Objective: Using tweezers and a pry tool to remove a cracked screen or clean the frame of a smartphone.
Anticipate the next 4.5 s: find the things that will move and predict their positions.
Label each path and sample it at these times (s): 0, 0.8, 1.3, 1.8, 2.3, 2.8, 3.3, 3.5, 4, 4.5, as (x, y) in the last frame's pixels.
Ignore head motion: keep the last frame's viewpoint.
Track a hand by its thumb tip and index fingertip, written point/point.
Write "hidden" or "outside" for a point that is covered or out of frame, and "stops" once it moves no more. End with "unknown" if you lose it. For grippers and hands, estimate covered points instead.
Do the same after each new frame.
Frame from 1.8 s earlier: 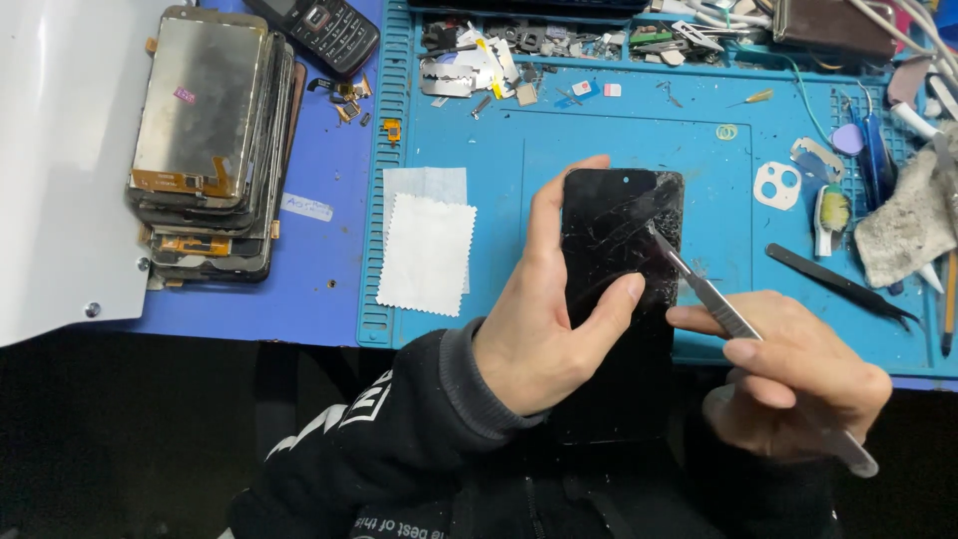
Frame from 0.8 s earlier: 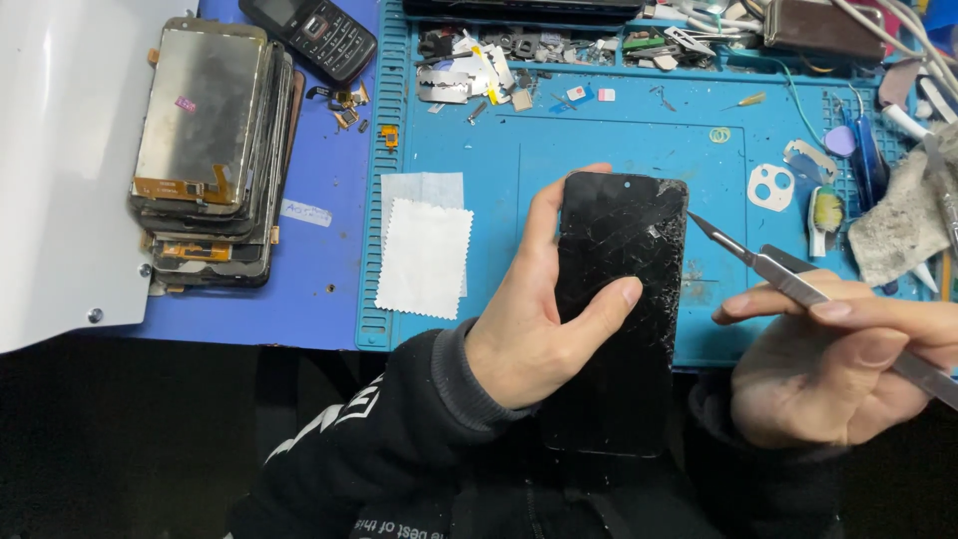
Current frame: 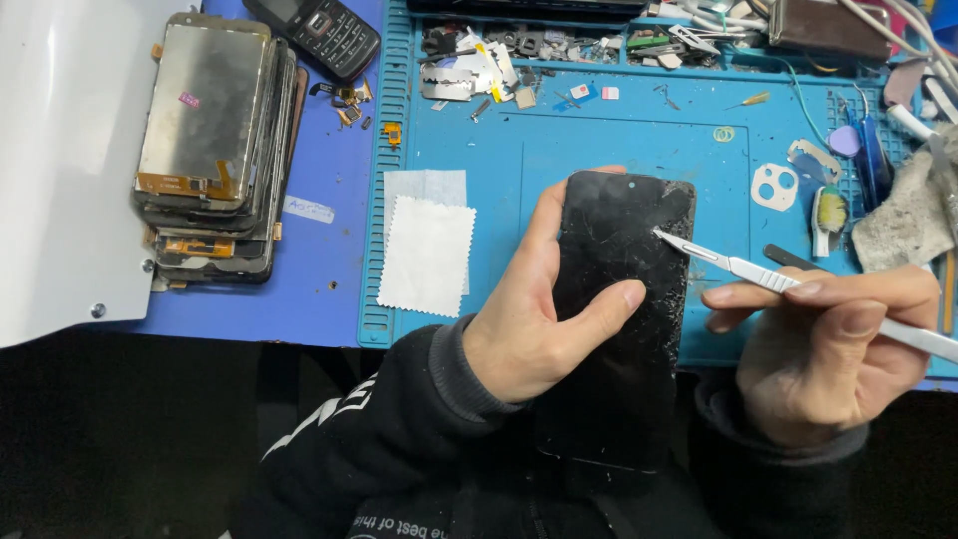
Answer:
black smartphone with cracked screen: (615, 319) (610, 327) (604, 284) (608, 301) (609, 308) (611, 308) (612, 305) (612, 305) (615, 314) (614, 328)
metal scalpel: (820, 299) (838, 301) (909, 244) (796, 281) (713, 297) (780, 275) (911, 310) (903, 322) (925, 312) (858, 302)
left hand: (636, 292)/(619, 188) (632, 295)/(620, 189) (616, 257)/(583, 157) (617, 259)/(590, 159) (620, 264)/(589, 163) (623, 266)/(598, 159) (625, 267)/(600, 156) (625, 268)/(599, 160) (631, 276)/(602, 160) (629, 306)/(606, 189)
right hand: (869, 312)/(816, 302) (919, 329)/(840, 298) (899, 322)/(912, 274) (772, 262)/(741, 252) (674, 280)/(672, 251) (736, 254)/(713, 236) (861, 276)/(792, 249) (839, 278)/(781, 247) (925, 314)/(829, 265) (838, 302)/(829, 284)

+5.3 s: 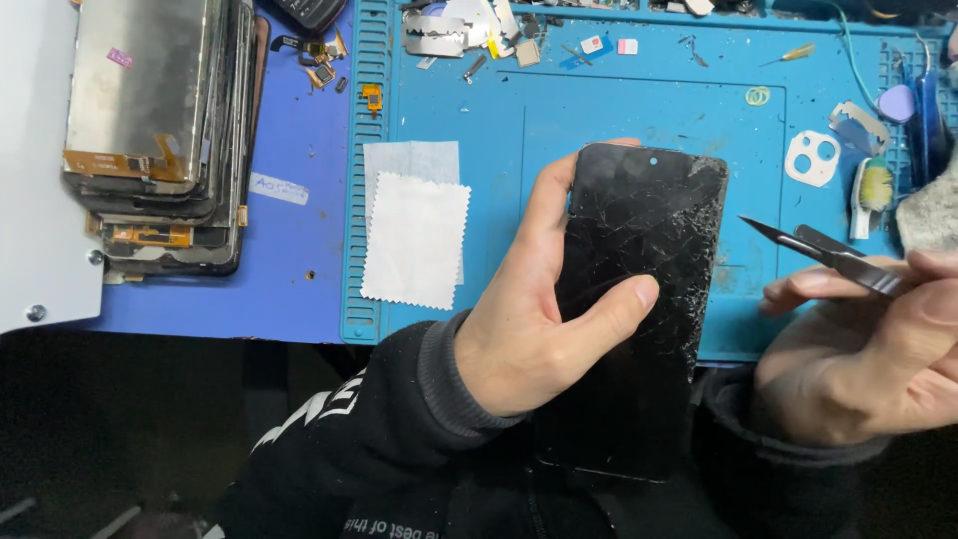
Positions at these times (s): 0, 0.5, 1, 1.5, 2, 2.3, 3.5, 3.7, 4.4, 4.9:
black smartphone with cracked screen: (630, 311) (623, 279) (621, 273) (626, 295) (622, 316) (622, 319) (625, 302) stops
metal scalpel: (892, 286) (876, 273) (863, 273) (828, 260) (783, 272) (832, 267) (821, 239) (818, 240) (816, 245) (817, 231)
left hand: (651, 291)/(625, 168) (632, 250)/(589, 132) (624, 246)/(585, 128) (642, 260)/(601, 116) (638, 269)/(610, 143) (639, 269)/(612, 139) (642, 260)/(619, 134) stops
right hand: (955, 320)/(901, 261) (873, 268)/(874, 243) (805, 237)/(833, 250) (750, 220)/(740, 227) (724, 248)/(735, 230) (775, 241)/(767, 217) (801, 239)/(742, 226) (802, 240)/(738, 236) (780, 249)/(723, 241) (785, 233)/(737, 235)

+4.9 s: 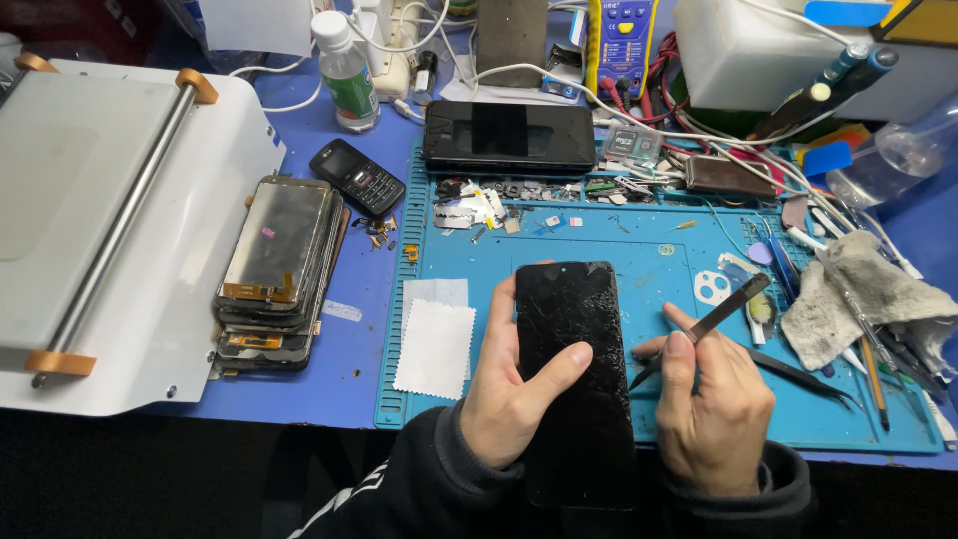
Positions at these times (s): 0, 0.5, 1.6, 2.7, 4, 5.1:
metal scalpel: (698, 331) (748, 331) (755, 367) (735, 355) (750, 357) (790, 337)
right hand: (675, 332)/(653, 340) (716, 333)/(688, 339) (706, 334)/(697, 327) (689, 332)/(676, 329) (718, 332)/(695, 321) (790, 324)/(749, 303)

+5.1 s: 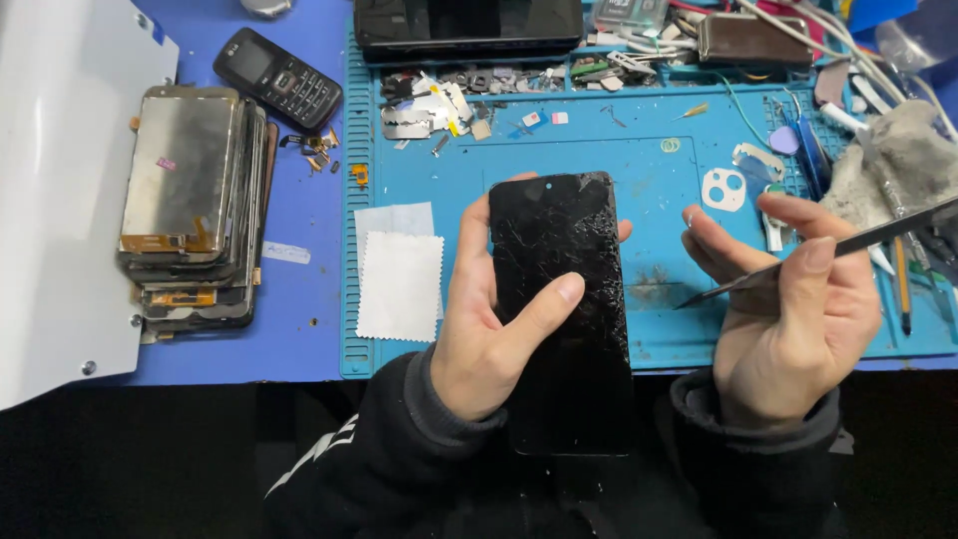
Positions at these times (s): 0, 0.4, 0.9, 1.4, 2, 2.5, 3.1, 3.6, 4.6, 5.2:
black smartphone with cracked screen: (563, 313) (566, 315) (575, 321) (575, 321) (576, 329) (573, 333) stops
metal scalpel: (826, 253) (784, 256) (781, 253) (813, 284) (774, 265) (759, 283) (743, 272) (741, 274) (722, 300) (674, 299)
left hand: (576, 282)/(544, 181) (583, 284)/(556, 187) (592, 291)/(560, 191) (588, 295)/(561, 195) (587, 306)/(562, 213) (584, 313)/(559, 222) (584, 316)/(561, 225) (581, 315)/(561, 223) (568, 296)/(537, 199) (571, 296)/(543, 200)
right hand: (831, 238)/(777, 211) (752, 243)/(719, 222) (752, 237)/(722, 214) (842, 267)/(809, 247) (806, 301)/(773, 283) (811, 306)/(756, 295) (784, 291)/(734, 287) (770, 290)/(729, 278) (676, 271)/(687, 264) (640, 284)/(631, 255)

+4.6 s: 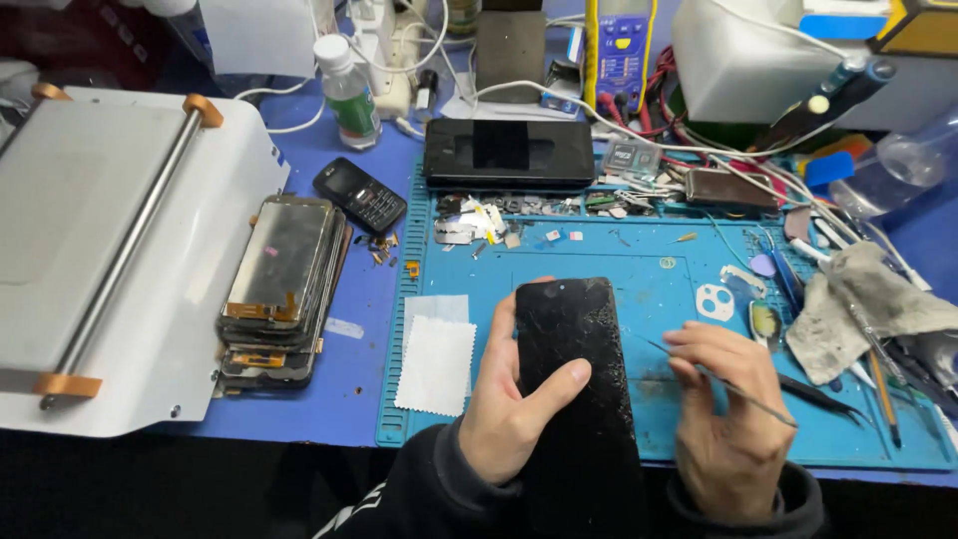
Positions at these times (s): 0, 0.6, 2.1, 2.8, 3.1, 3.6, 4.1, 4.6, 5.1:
metal scalpel: (718, 380) (677, 379) (704, 367) (755, 395) (792, 378) (777, 378) (763, 368) (769, 359) (740, 371)
left hand: (581, 368)/(555, 283) (583, 368)/(560, 285) (587, 364)/(564, 280) (587, 363)/(563, 280) (588, 364)/(562, 278) (591, 374)/(568, 284) (590, 369)/(568, 288) (593, 372)/(576, 285) (595, 377)/(578, 295)
right hand: (677, 353)/(685, 347) (646, 363)/(637, 336) (670, 344)/(661, 322) (704, 356)/(688, 323) (746, 350)/(717, 349) (764, 378)/(780, 366) (774, 382)/(770, 370) (774, 368)/(770, 332) (749, 373)/(729, 332)

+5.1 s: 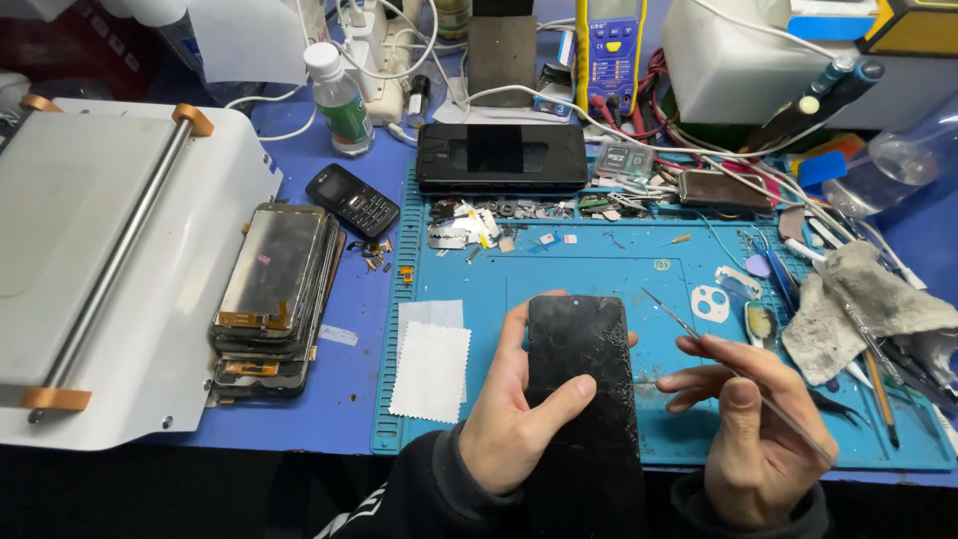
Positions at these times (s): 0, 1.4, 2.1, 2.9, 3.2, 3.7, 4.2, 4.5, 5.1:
black smartphone with cracked screen: (584, 422) (584, 419) (585, 420) (583, 423) (583, 423) (583, 421) (582, 410) (577, 406) (573, 404)
metal scalpel: (733, 373) (732, 376) (730, 376) (729, 379) (729, 379) (755, 374) (769, 369) (763, 383) (724, 381)
right hand: (742, 375)/(721, 334) (740, 375)/(714, 339) (737, 373)/(713, 343) (737, 378)/(713, 344) (737, 378)/(716, 346) (764, 379)/(768, 355) (798, 381)/(768, 352) (802, 394)/(767, 380) (742, 388)/(731, 377)

